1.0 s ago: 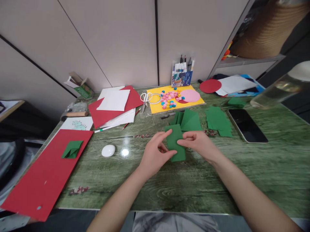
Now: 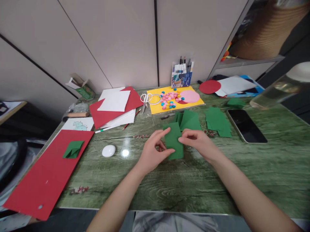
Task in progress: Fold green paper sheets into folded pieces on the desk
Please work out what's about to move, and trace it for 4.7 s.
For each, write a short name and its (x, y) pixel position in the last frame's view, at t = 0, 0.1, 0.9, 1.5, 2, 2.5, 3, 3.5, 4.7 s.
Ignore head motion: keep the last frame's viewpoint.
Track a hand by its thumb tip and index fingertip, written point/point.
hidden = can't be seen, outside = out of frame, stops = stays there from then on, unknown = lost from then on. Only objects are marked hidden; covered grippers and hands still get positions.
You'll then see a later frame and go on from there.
green paper sheet: (173, 141) (176, 143) (177, 144) (173, 141) (171, 139) (170, 138) (169, 136) (168, 135) (178, 144)
left hand: (174, 151)/(171, 130) (175, 154)/(173, 132) (176, 155)/(175, 133) (173, 150)/(170, 128) (171, 148)/(167, 126) (171, 147)/(166, 126) (169, 145)/(163, 124) (169, 145)/(162, 123) (175, 157)/(175, 132)
right hand: (179, 138)/(184, 143) (180, 137)/(183, 143) (179, 140)/(188, 146) (178, 140)/(184, 146) (177, 142)/(183, 147) (176, 143)/(183, 149) (176, 143)/(184, 150) (176, 144)/(184, 150) (180, 140)/(188, 146)

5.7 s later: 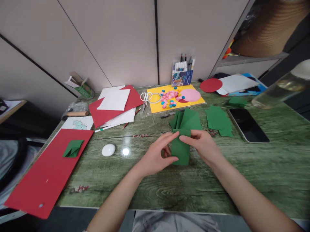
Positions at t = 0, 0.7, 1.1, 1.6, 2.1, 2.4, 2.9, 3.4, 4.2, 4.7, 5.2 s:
green paper sheet: (180, 147) (180, 147) (176, 142) (176, 142) (176, 143) (176, 144) (177, 145) (178, 147) (178, 145) (180, 146) (179, 143)
left hand: (178, 160)/(181, 134) (178, 159)/(181, 135) (175, 154)/(173, 129) (174, 154)/(172, 129) (174, 156)/(174, 130) (173, 157)/(175, 131) (173, 158)/(177, 132) (174, 160)/(178, 134) (175, 158)/(176, 131) (177, 160)/(179, 132) (176, 157)/(175, 129)
right hand: (181, 138)/(177, 136) (179, 135)/(177, 136) (178, 139)/(185, 145) (179, 140)/(187, 145) (179, 140)/(189, 145) (181, 138)/(188, 143) (183, 135)/(187, 140) (185, 133)/(190, 137) (183, 131)/(193, 141) (188, 128)/(194, 139) (183, 131)/(190, 142)

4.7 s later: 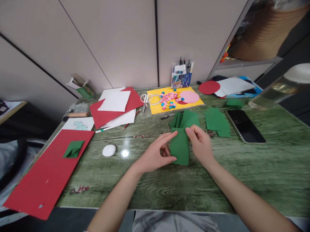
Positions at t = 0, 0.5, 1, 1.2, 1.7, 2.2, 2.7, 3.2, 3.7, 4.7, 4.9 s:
green paper sheet: (180, 146) (178, 143) (175, 138) (173, 137) (169, 133) (166, 131) (173, 138) (172, 142) (173, 149) (172, 148) (172, 146)
left hand: (177, 160)/(178, 133) (176, 156)/(174, 130) (172, 152)/(170, 126) (171, 151)/(168, 125) (169, 147)/(162, 121) (168, 144)/(158, 120) (172, 152)/(168, 126) (172, 150)/(176, 139) (173, 158)/(181, 152) (169, 158)/(181, 154) (169, 157)/(181, 151)
right hand: (187, 129)/(192, 139) (182, 131)/(189, 142) (179, 132)/(185, 142) (180, 131)/(184, 142) (174, 136)/(183, 143) (174, 137)/(180, 144) (178, 132)/(184, 141) (175, 136)/(180, 142) (176, 138)/(182, 141) (177, 134)/(184, 141) (179, 131)/(182, 140)

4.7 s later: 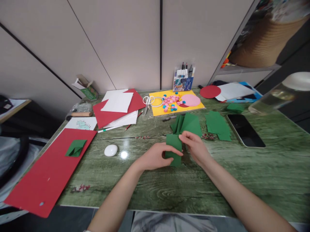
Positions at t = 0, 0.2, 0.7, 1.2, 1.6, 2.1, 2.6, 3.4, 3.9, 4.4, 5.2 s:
green paper sheet: (174, 149) (174, 148) (173, 147) (172, 142) (170, 139) (166, 136) (169, 137) (178, 150) (178, 148) (179, 151) (178, 154)
left hand: (171, 159)/(182, 155) (171, 158)/(183, 152) (170, 156)/(181, 145) (171, 153)/(176, 134) (170, 150)/(172, 130) (168, 145)/(166, 125) (170, 148)/(169, 126) (176, 162)/(179, 133) (180, 161)/(170, 126) (173, 146)/(183, 143) (171, 152)/(184, 143)
right hand: (179, 135)/(185, 143) (181, 132)/(184, 141) (179, 136)/(184, 142) (178, 136)/(182, 144) (175, 139)/(181, 147) (174, 139)/(181, 148) (177, 138)/(182, 146) (182, 134)/(188, 141) (186, 132)/(191, 140) (185, 133)/(189, 140) (184, 134)/(183, 141)

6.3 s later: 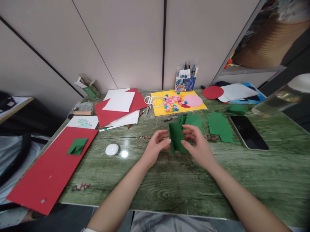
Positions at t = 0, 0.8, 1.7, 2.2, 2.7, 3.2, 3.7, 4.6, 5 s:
green paper sheet: (177, 138) (175, 139) (176, 146) (176, 146) (175, 145) (175, 145) (176, 146) (177, 149) (174, 153)
left hand: (170, 140)/(169, 133) (166, 138)/(168, 134) (170, 142)/(169, 137) (169, 140)/(168, 139) (168, 144)/(171, 144) (170, 144)/(172, 146) (173, 147)/(174, 149) (174, 149)/(176, 149) (172, 146)/(173, 146)
right hand: (182, 141)/(182, 128) (184, 136)/(184, 136) (183, 140)/(180, 137) (181, 140)/(179, 139) (181, 144)/(178, 143) (180, 145)/(178, 144) (180, 147)/(180, 149) (179, 148)/(178, 150) (177, 150)/(177, 144)

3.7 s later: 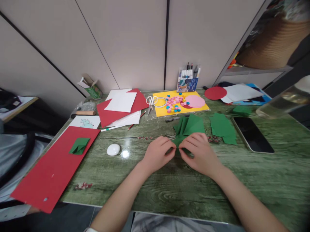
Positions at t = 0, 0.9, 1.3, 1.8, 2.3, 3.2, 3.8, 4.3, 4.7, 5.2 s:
green paper sheet: (178, 147) (178, 150) (176, 154) (176, 154) (176, 152) (177, 149) (178, 146) stops
left hand: (175, 149)/(176, 150) (176, 151)/(177, 151) (174, 147)/(175, 147) (175, 146)/(174, 140) (175, 147)/(175, 142) (171, 141)/(169, 144) (174, 144)/(171, 138) (171, 141)/(171, 137) (175, 145)/(173, 141) (174, 144)/(174, 142)
right hand: (181, 149)/(181, 150) (180, 150)/(180, 151) (179, 152)/(179, 145) (180, 148)/(179, 149) (179, 148)/(179, 145) (179, 146)/(180, 143) (181, 140)/(180, 135) (181, 142)/(178, 133) (179, 147)/(178, 132) (177, 148)/(177, 140)

